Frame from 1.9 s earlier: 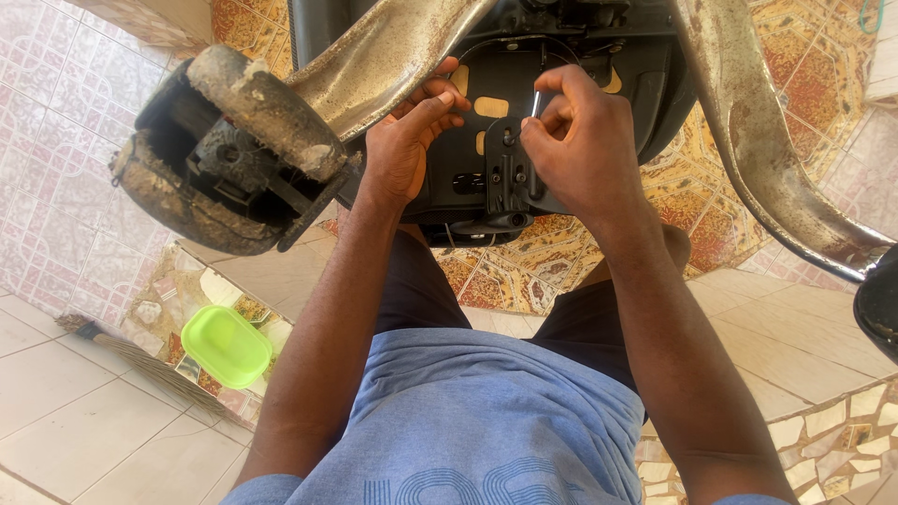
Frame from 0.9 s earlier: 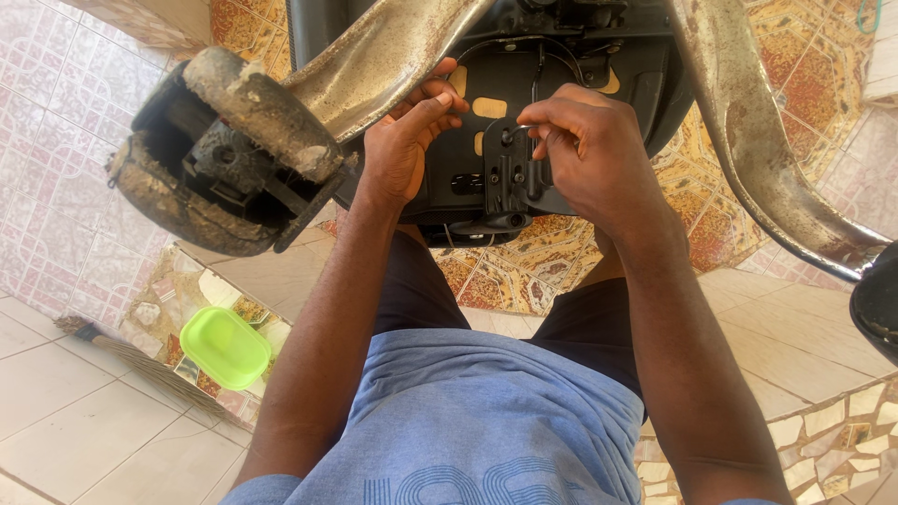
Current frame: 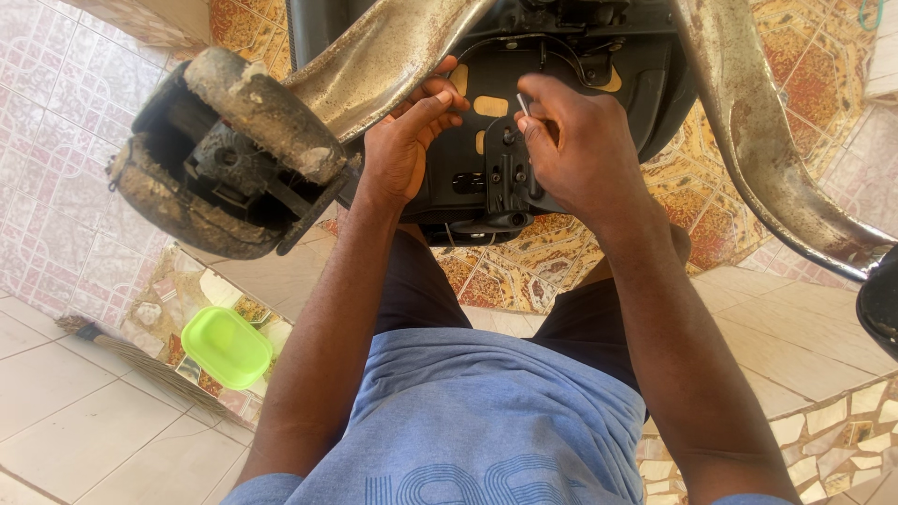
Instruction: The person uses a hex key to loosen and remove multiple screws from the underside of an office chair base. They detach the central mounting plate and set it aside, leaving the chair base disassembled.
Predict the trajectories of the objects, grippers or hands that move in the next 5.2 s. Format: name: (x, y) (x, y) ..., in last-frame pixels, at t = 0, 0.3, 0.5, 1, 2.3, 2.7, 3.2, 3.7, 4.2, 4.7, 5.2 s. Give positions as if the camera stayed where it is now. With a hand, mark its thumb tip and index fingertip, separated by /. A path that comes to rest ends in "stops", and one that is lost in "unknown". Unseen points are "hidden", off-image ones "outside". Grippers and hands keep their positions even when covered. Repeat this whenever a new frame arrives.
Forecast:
silver hex key: (523, 108) (512, 135) (509, 131) (505, 111) (504, 120) (506, 132) (520, 123) (536, 113) (525, 103) (524, 128) (521, 135)
left hand: (443, 96)/(450, 65) (442, 98)/(450, 67) (440, 96)/(448, 66) (480, 120)/(489, 101) (461, 106)/(466, 81) stops
right hand: (518, 114)/(519, 84) (523, 126)/(509, 122) (530, 132)/(507, 118) (513, 155)/(511, 102) (508, 122)/(499, 107) (520, 138)/(506, 121) (533, 122)/(521, 112) (525, 119)/(528, 91) (517, 106)/(516, 88) (529, 140)/(515, 105) (539, 130)/(518, 128)

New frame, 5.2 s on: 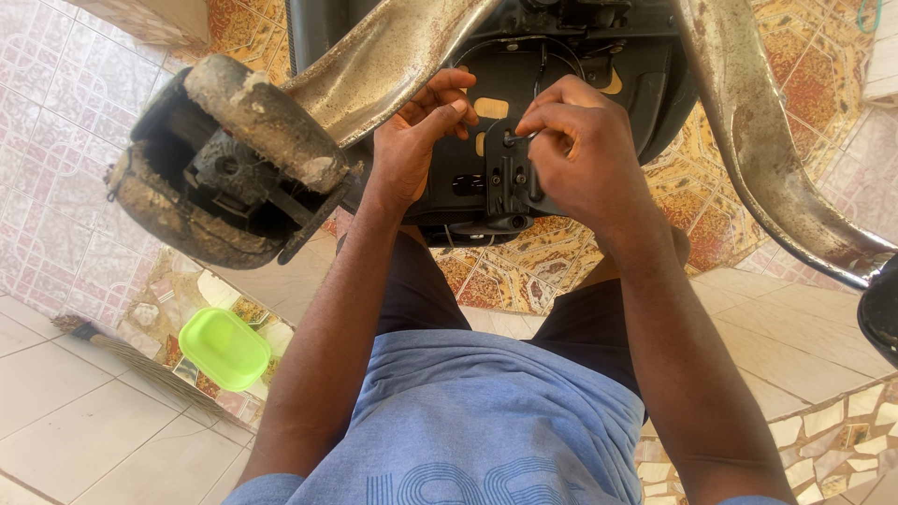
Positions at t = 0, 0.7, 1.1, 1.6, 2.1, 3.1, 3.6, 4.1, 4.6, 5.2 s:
silver hex key: (522, 137) (524, 123) (512, 155) (514, 142) (502, 127) (510, 123) (521, 135) (525, 115) (520, 140) (530, 126)
left hand: (460, 106)/(466, 80) (461, 104)/(466, 79) (508, 151)/(515, 136) (509, 149)/(517, 128) (512, 149)/(505, 145) (516, 145)/(512, 138) (516, 145)/(503, 143) (521, 149)/(517, 132) (520, 149)/(506, 146) (463, 109)/(468, 73)
right hand: (541, 132)/(519, 130) (509, 122)/(525, 131) (514, 151)/(502, 140) (515, 148)/(512, 135) (496, 137)/(505, 129) (508, 129)/(505, 114) (511, 141)/(516, 128) (514, 119)/(519, 99) (520, 153)/(513, 121) (516, 135)/(527, 104)

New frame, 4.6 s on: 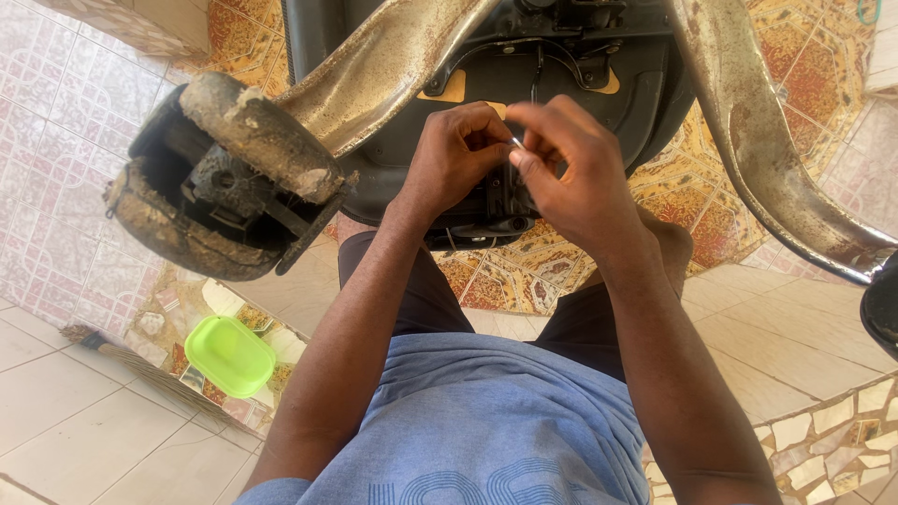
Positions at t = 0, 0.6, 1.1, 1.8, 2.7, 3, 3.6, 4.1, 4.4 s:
silver hex key: (516, 143) (526, 128) (506, 148) (533, 130) (508, 151) (521, 141) (539, 110) (545, 123) (518, 134)
left hand: (517, 151)/(503, 148) (460, 113)/(463, 77) (442, 93)/(444, 96) (461, 102)/(464, 88) (502, 143)/(498, 116) stops
right hand: (516, 155)/(508, 124) (513, 137)/(523, 106) (507, 161)/(507, 157) (521, 137)/(517, 121) (508, 165)/(507, 151) (528, 148)/(529, 131) (530, 113)/(532, 84) (541, 125)/(555, 83) (523, 130)/(516, 125)

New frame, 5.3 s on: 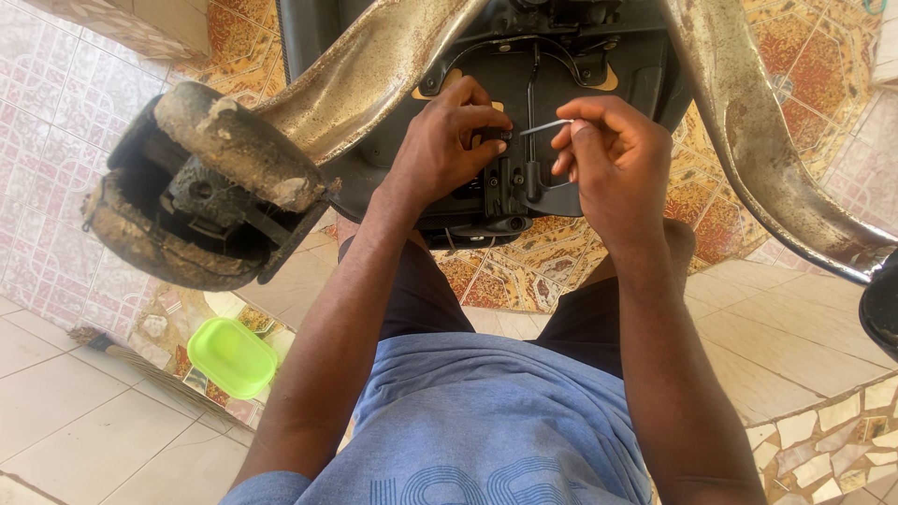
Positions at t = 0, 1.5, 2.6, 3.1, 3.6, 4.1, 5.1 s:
silver hex key: (546, 126) (344, 346) (249, 385) (428, 248) (507, 206) (478, 214) (482, 211)
black screw: (502, 135) (294, 328) (219, 376) stops
left hand: (506, 146)/(507, 125) (274, 334)/(276, 313) (188, 386)/(182, 373) (330, 308)/(329, 297) (473, 208)/(464, 187) (474, 211)/(471, 195) (476, 213)/(470, 194)
right hand: (577, 120)/(560, 116) (372, 347)/(358, 346) (255, 369)/(247, 364) (449, 246)/(438, 246) (530, 203)/(519, 199) (490, 213)/(481, 204) (479, 198)/(478, 206)

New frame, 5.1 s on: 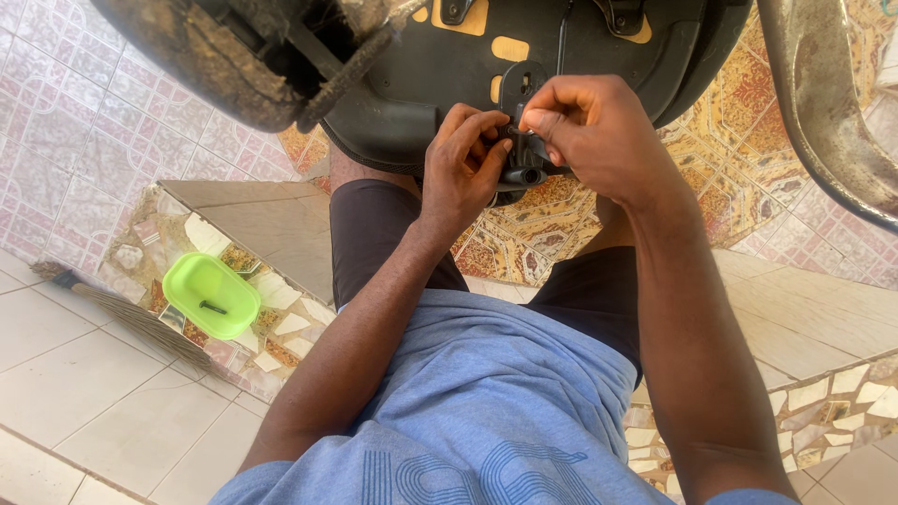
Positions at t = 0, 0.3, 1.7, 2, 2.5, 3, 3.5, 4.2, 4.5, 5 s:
silver hex key: (523, 132) (530, 123) (524, 128) (514, 127) (507, 140) (525, 128) (544, 116) (531, 136) (531, 133) (547, 112)
left hand: (509, 144)/(507, 121) (506, 142)/(503, 118) (508, 141)/(505, 119) (507, 142)/(506, 119) (502, 140)/(502, 115) (496, 133)/(502, 117) (496, 126)/(508, 101) (505, 147)/(503, 69) stops
right hand: (522, 116)/(519, 127) (529, 115)/(543, 129) (536, 136)/(531, 119) (524, 126)/(524, 114) (512, 140)/(496, 123) (539, 140)/(533, 123) (535, 124)/(554, 83) (535, 158)/(528, 123) (552, 136)/(539, 127) (536, 114)/(552, 79)

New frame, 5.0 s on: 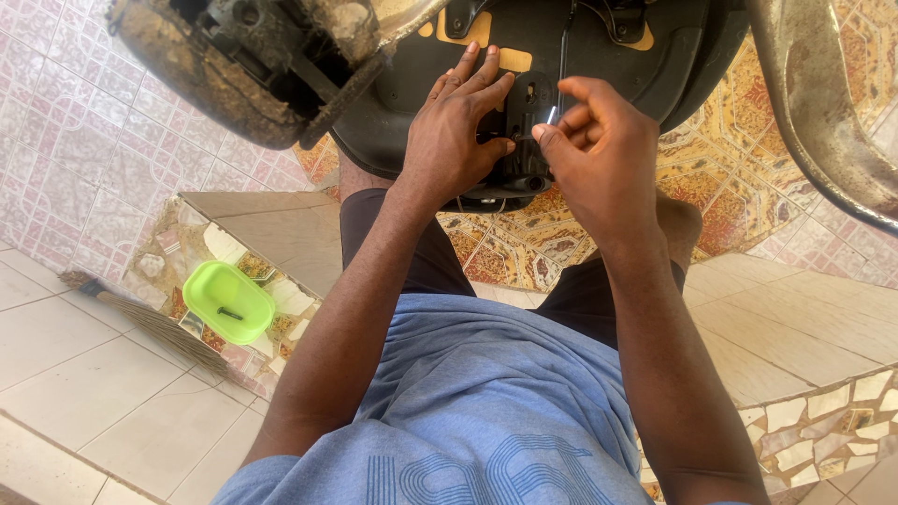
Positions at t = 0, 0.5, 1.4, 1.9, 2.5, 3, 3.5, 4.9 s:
silver hex key: (549, 121) (510, 146) (527, 139) (527, 141) (518, 139) (535, 142) (523, 140) (540, 143)
left hand: (511, 149)/(509, 79) (508, 147)/(508, 77) (511, 147)/(509, 75) (510, 154)/(510, 76) (507, 150)/(508, 80) (507, 150)/(508, 79) (511, 149)/(515, 73) (526, 86)/(526, 64)
right hand: (538, 122)/(554, 88) (517, 152)/(515, 146) (546, 138)/(545, 137) (540, 130)/(544, 134) (529, 146)/(515, 132) (539, 158)/(545, 146) (534, 143)/(534, 139) (532, 156)/(544, 118)

